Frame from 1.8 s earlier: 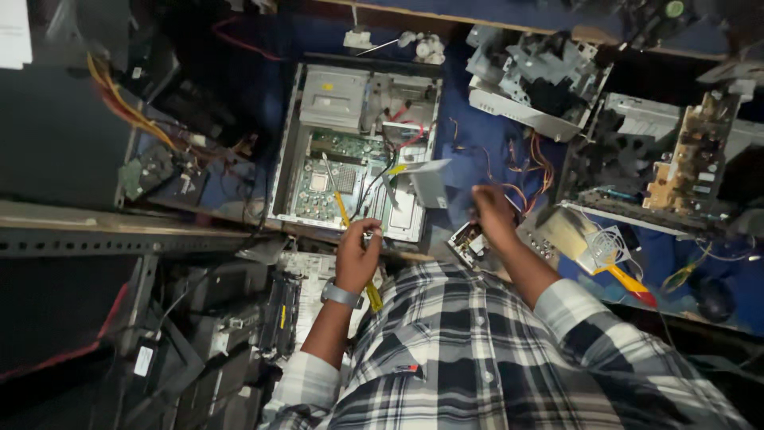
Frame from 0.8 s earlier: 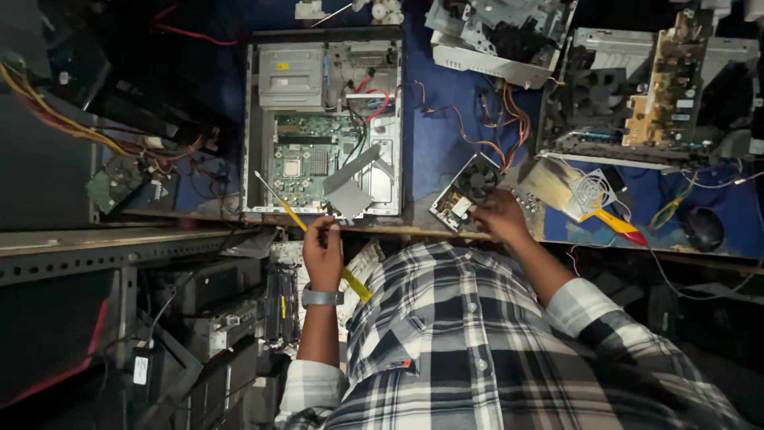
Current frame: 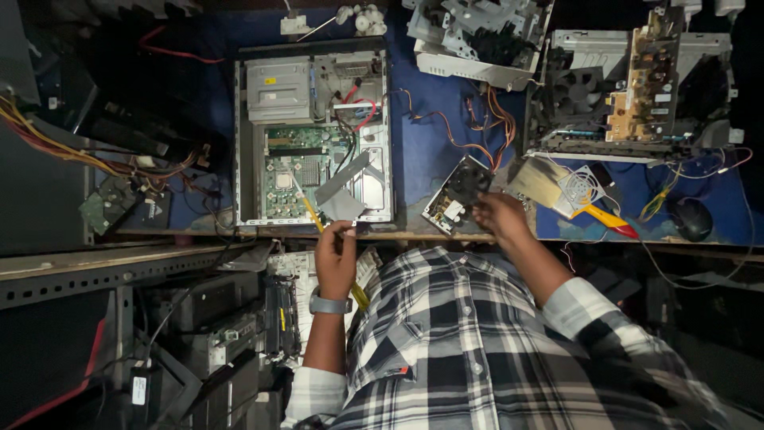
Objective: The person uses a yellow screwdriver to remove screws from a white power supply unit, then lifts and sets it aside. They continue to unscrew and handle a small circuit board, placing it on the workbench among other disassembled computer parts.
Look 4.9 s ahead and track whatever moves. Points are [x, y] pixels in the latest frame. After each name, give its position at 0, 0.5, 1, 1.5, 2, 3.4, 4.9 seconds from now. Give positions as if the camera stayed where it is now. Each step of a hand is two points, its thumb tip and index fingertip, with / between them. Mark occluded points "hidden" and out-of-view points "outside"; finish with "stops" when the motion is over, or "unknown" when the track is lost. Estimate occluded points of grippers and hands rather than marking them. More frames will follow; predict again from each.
yellow screwdriver: [326, 236] [408, 204] [421, 194] [411, 210] [398, 215] [432, 192] [353, 203]
open power supply unit with fan and wires: [457, 197] [461, 197] [468, 183] [460, 192] [437, 202] [442, 208] [444, 208]
left hand: [352, 231]/[351, 224] [438, 227]/[432, 209] [461, 222]/[440, 200] [454, 228]/[427, 209] [441, 230]/[411, 213] [452, 208]/[443, 175] [376, 204]/[372, 200]
right hand: [481, 192]/[479, 195] [506, 171]/[503, 182] [479, 147]/[479, 151] [485, 151]/[480, 151] [430, 227]/[426, 228] [422, 246]/[454, 213] [455, 239]/[462, 205]

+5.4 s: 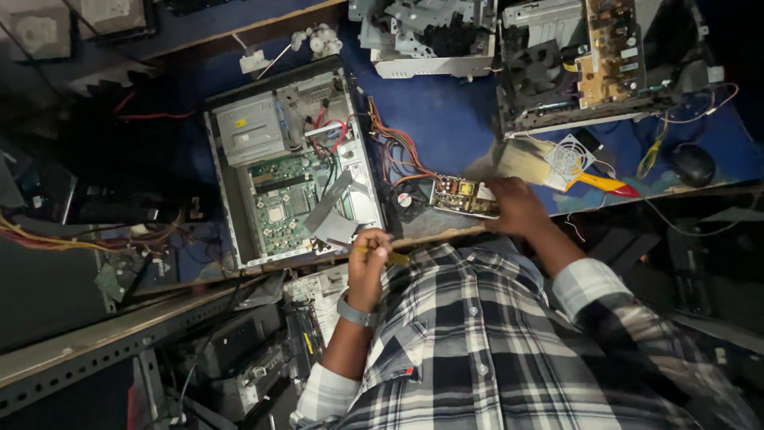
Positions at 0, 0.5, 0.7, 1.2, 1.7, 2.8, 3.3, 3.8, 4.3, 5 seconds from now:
yellow screwdriver: [370, 251] [415, 248] [454, 247] [575, 224] [569, 222] [665, 248] [584, 182] [561, 193] stops
left hand: [382, 247]/[385, 241] [382, 241]/[416, 242] [437, 232]/[467, 236] [417, 230]/[409, 216] [423, 243]/[417, 233] [481, 211]/[490, 194] [534, 208]/[546, 201] [514, 211]/[526, 205] [511, 211]/[525, 203] [505, 208]/[519, 202]
right hand: [488, 225]/[486, 181] [486, 268]/[479, 256] [495, 280]/[500, 282] [606, 263]/[600, 265] [618, 254]/[612, 242] [681, 272]/[726, 258] [576, 196]/[608, 160] [560, 210]/[582, 173] [561, 209]/[582, 173] [555, 207]/[575, 174]

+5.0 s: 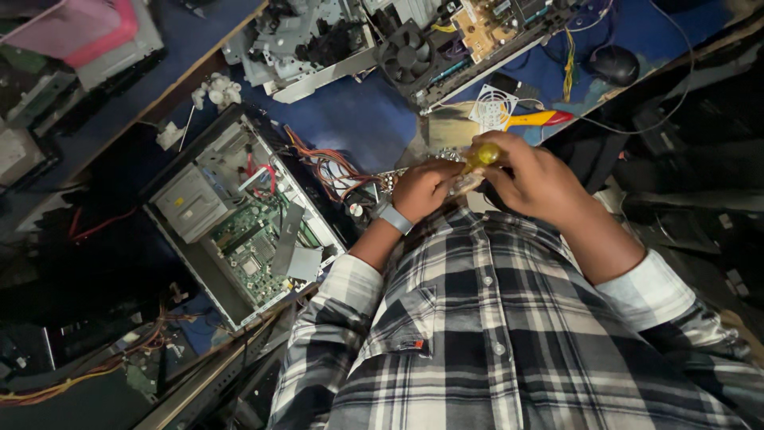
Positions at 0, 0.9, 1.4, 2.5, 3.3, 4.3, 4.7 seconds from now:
yellow screwdriver: [480, 158] [498, 165] [461, 185] hidden [463, 197] [463, 190] [470, 183]
left hand: [452, 178]/[463, 167] [434, 197]/[409, 163] [442, 186]/[410, 154] [475, 174]/[478, 159] [474, 176]/[463, 166] [462, 176]/[459, 164] [461, 177]/[462, 162]
right hand: [482, 172]/[485, 138] [489, 172]/[488, 170] [457, 189]/[475, 189] [494, 198]/[453, 190] [482, 207]/[452, 183] [482, 200]/[450, 177] [466, 198]/[455, 164]

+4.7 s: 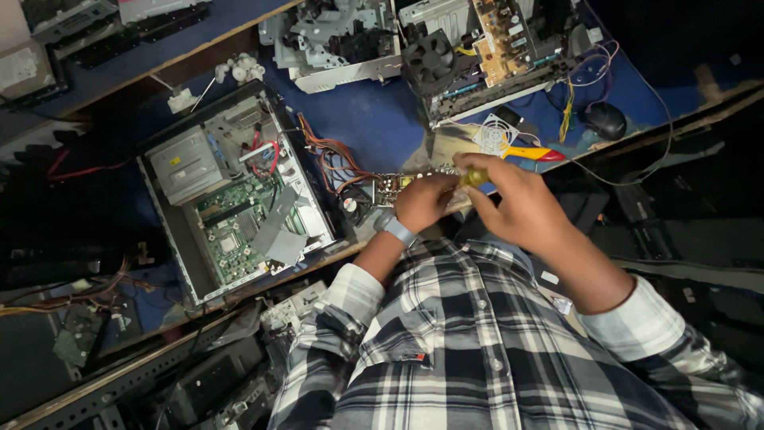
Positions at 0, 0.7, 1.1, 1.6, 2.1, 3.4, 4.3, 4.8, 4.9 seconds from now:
yellow screwdriver: [470, 178] [479, 179] [491, 178] [530, 188] [505, 178] [490, 176] [476, 174] [492, 181] [492, 181]
left hand: [456, 194]/[459, 180] [439, 198]/[447, 181] [438, 195]/[443, 189] [445, 193]/[442, 192] [458, 194]/[467, 183] [471, 201]/[468, 177] [479, 194]/[494, 164] [499, 193]/[516, 172] [503, 201]/[515, 174]
right hand: [464, 193]/[460, 157] [476, 191]/[480, 156] [491, 186]/[500, 151] [535, 194]/[556, 161] [509, 183]/[525, 153] [469, 183]/[505, 171] unknown

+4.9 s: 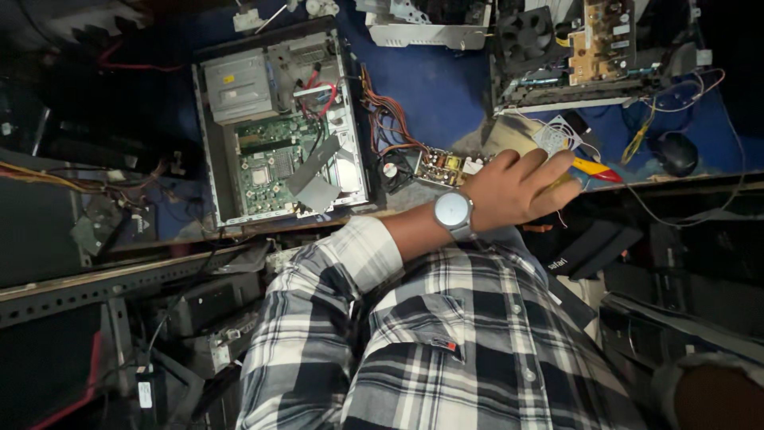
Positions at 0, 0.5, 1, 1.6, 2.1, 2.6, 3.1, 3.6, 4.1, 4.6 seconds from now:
yellow screwdriver: [549, 182] hidden hidden [529, 171] [537, 173] [544, 171] [539, 173] [526, 172] [530, 165] [537, 174]
left hand: [552, 206]/[579, 180] [554, 187]/[578, 165] [528, 189]/[544, 165] [527, 185]/[533, 147] [527, 184]/[534, 162] [528, 190]/[540, 163] [526, 192]/[542, 157] [516, 183]/[523, 153] [521, 177]/[527, 156] [461, 193]/[457, 173]

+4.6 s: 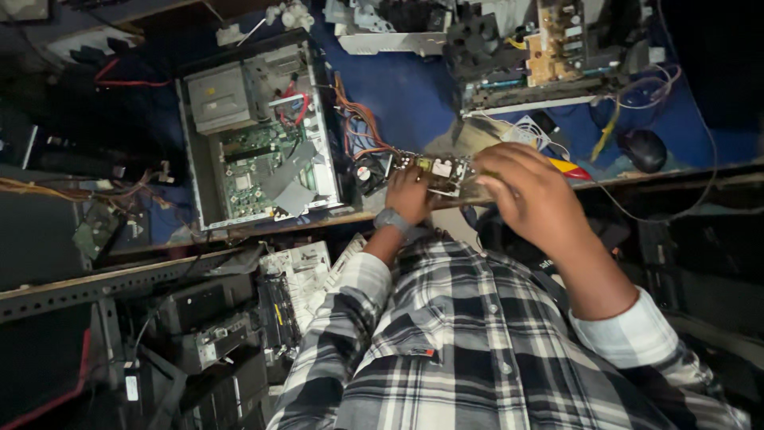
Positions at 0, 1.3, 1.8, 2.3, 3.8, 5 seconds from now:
yellow screwdriver: [487, 174] [495, 163] [564, 181] [454, 214] [484, 136] [484, 136]
left hand: [438, 194]/[434, 174] [432, 190]/[426, 178] [426, 215]/[424, 201] [420, 198]/[423, 188] [283, 196]/[268, 185] [312, 210]/[306, 201]
right hand: [481, 183]/[482, 164] [492, 154]/[505, 140] [601, 176]/[613, 171] [524, 241]/[524, 231] [486, 163]/[497, 150] [445, 211]/[470, 182]

